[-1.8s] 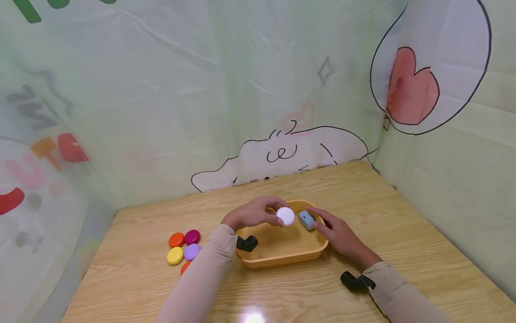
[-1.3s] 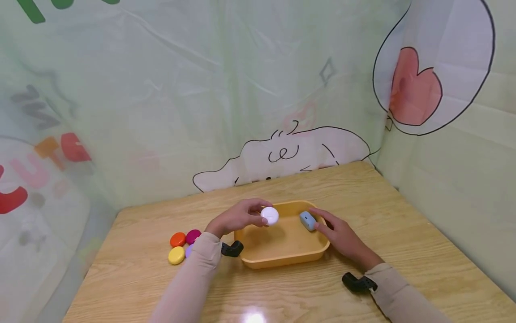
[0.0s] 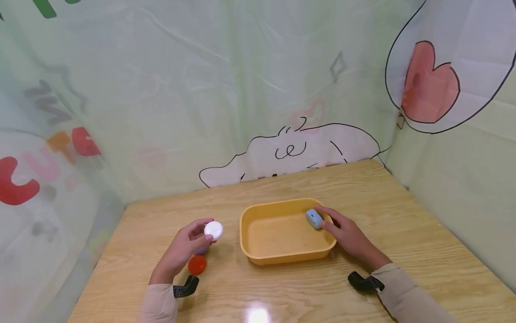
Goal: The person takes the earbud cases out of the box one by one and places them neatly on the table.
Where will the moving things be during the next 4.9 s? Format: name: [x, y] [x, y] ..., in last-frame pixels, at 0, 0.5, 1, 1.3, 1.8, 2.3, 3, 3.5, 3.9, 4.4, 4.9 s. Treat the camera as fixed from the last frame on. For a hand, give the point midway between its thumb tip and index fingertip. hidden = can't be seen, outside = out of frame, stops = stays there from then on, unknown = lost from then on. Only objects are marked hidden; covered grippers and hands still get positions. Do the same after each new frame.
round white earbud case: [214, 231] [180, 245] [173, 258] [172, 263] [177, 265] stops
left hand: [225, 228] [193, 241] [186, 255] [186, 259] [191, 262] [184, 243] [246, 213] [267, 205] [285, 205] [304, 209] [319, 212]

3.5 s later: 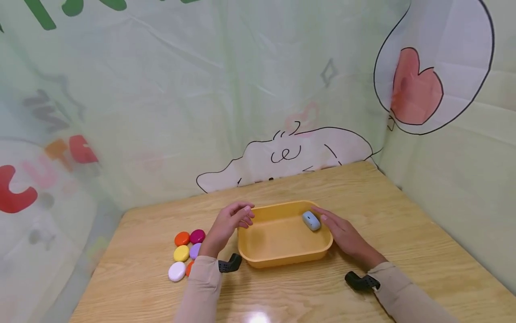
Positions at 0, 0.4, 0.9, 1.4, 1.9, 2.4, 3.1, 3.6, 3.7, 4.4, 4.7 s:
light blue earbud case: [311, 221] [311, 221] [311, 221] [311, 221] [309, 222] [309, 224] [303, 223] [290, 212] [284, 210] [238, 203] [212, 205]
left hand: [264, 207] [281, 207] [300, 211] [315, 212] [322, 220] [320, 224] [317, 223] [304, 209] [299, 208] [250, 202] [227, 204]

